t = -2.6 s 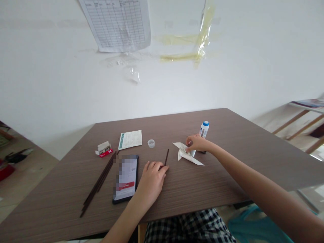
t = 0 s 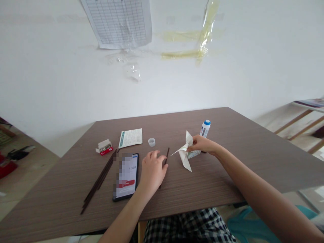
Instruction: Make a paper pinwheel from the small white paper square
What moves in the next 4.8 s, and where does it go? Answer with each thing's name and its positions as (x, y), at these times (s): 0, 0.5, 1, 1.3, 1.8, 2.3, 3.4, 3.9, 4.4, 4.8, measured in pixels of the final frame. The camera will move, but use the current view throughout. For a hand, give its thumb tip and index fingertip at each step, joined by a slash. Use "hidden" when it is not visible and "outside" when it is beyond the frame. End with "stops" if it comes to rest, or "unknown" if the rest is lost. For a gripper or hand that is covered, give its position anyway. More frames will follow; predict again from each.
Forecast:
white paper pinwheel: (185, 150) (185, 152) (183, 156) (188, 159) (188, 159) (191, 159) (178, 153) stops
thin brown stick: (165, 164) (165, 166) (166, 168) (168, 166) (169, 169) (170, 169) (164, 145) (165, 145) (175, 147) (193, 135)
left hand: (163, 164)/(166, 160) (159, 169)/(164, 167) (158, 173)/(164, 167) (160, 175)/(167, 170) (160, 174)/(166, 173) (162, 173)/(165, 176) (158, 148)/(163, 149) (158, 151)/(162, 150) (167, 152)/(171, 151) (164, 157)/(172, 153)
right hand: (184, 153)/(187, 151) (186, 154)/(187, 152) (183, 158)/(185, 154) (188, 158)/(189, 156) (188, 155)/(184, 156) (188, 153)/(187, 155) (183, 150)/(176, 153) (180, 162)/(176, 154) (179, 144)/(178, 145) (192, 121)/(190, 126)

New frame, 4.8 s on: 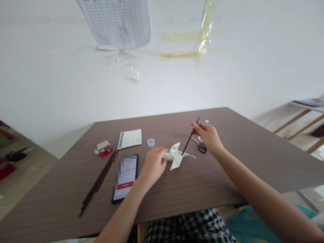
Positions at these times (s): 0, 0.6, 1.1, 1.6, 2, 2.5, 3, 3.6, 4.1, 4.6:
white paper pinwheel: (176, 156) (175, 150) (172, 150) (169, 160) (168, 163) stops
thin brown stick: (191, 136) (197, 161) stops
left hand: (163, 158)/(171, 154) (169, 155)/(174, 151) (168, 150)/(170, 153) (156, 154)/(157, 150) (160, 164)/(163, 159) (163, 168)/(165, 163) (162, 169)/(166, 163) (158, 164)/(161, 158) (163, 157)/(163, 161) (164, 159)/(164, 162)
right hand: (191, 122)/(189, 126) (188, 144)/(183, 142) (176, 151)/(174, 145) (168, 153)/(167, 151) (174, 151)/(173, 152) (174, 156)/(174, 157) (176, 153)/(175, 154) (170, 156)/(170, 158) (172, 156)/(172, 158) (171, 158)/(173, 158)

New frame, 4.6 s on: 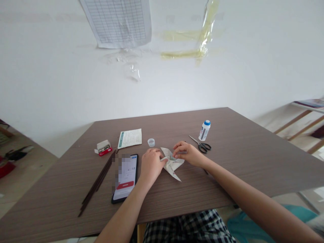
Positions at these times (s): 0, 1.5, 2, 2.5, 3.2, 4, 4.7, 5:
white paper pinwheel: (171, 162) (171, 152) (173, 155) (179, 156) (197, 138) (195, 140) (194, 143) (193, 144)
thin brown stick: (205, 171) (205, 171) (205, 171) (205, 171) (205, 171) (175, 154) (167, 148) (168, 147)
left hand: (164, 159)/(164, 162) (170, 150)/(165, 152) (170, 153)/(168, 154) (166, 150)/(167, 153) (178, 153)/(183, 146) (172, 144)/(169, 145) (162, 148)/(165, 148) (164, 147)/(166, 150)
right hand: (172, 158)/(173, 158) (173, 153)/(173, 148) (173, 157)/(174, 154) (178, 154)/(181, 154) (194, 138)/(198, 139) (195, 141)/(196, 141) (191, 145)/(195, 144) (192, 145)/(195, 145)

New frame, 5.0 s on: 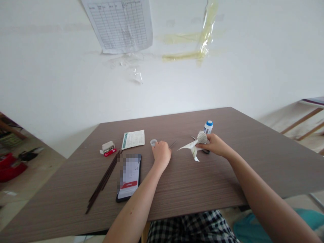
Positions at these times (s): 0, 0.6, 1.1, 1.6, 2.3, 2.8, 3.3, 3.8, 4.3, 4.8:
white paper pinwheel: (195, 144) (192, 151) (189, 152) (188, 151) (189, 151) (188, 151) (187, 151) (186, 151) (186, 151) (184, 148)
thin brown stick: (170, 147) (170, 145) (178, 144) (178, 145) (178, 144) (178, 143) (183, 139) (184, 141) (185, 140) (176, 156)
left hand: (166, 148)/(169, 150) (167, 153)/(174, 149) (170, 152)/(176, 150) (170, 155)/(178, 151) (164, 155)/(176, 149) (163, 156)/(176, 150) (168, 153)/(178, 152) (168, 154)/(176, 157) stops
right hand: (195, 146)/(198, 145) (194, 148)/(191, 149) (190, 150)/(188, 150) (189, 147)/(188, 148) (191, 147)/(185, 144) (191, 147)/(185, 145) (190, 146)/(185, 145) (190, 146)/(185, 146) (189, 147)/(185, 146) (185, 146)/(185, 148)

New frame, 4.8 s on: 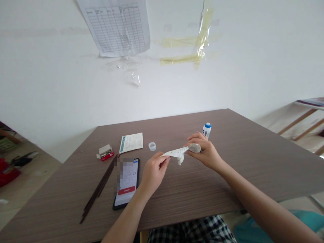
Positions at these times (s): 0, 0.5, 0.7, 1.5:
white paper pinwheel: (182, 152) (182, 162) (181, 163) (188, 159)
thin brown stick: (176, 160) (172, 169) (171, 170) (170, 166)
left hand: (167, 158)/(173, 159) (167, 171)/(171, 172) (167, 173)/(170, 174) (165, 171)/(168, 172)
right hand: (184, 150)/(184, 151) (183, 164)/(194, 161) (183, 166)/(192, 163) (185, 161)/(192, 161)

